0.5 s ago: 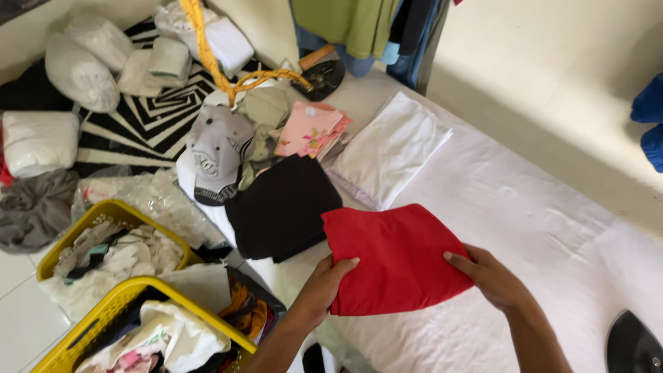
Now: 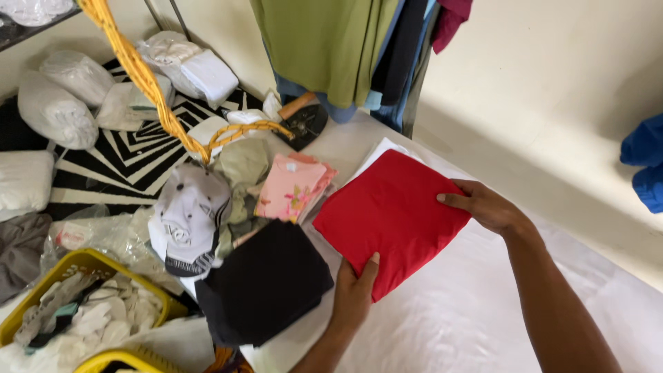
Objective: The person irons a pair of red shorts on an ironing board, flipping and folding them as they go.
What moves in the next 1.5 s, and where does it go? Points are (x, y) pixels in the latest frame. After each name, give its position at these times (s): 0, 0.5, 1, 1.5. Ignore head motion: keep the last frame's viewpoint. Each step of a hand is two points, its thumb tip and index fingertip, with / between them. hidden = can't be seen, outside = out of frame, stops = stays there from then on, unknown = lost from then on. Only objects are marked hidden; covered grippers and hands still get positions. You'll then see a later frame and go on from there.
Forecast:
folded red shorts: (390, 221) (371, 200) (374, 220) (367, 221)
left hand: (377, 256)/(374, 239) (365, 246)/(358, 243) (373, 262)/(361, 252) outside
right hand: (437, 196)/(427, 198) (424, 198)/(436, 198) (417, 212)/(433, 210) outside

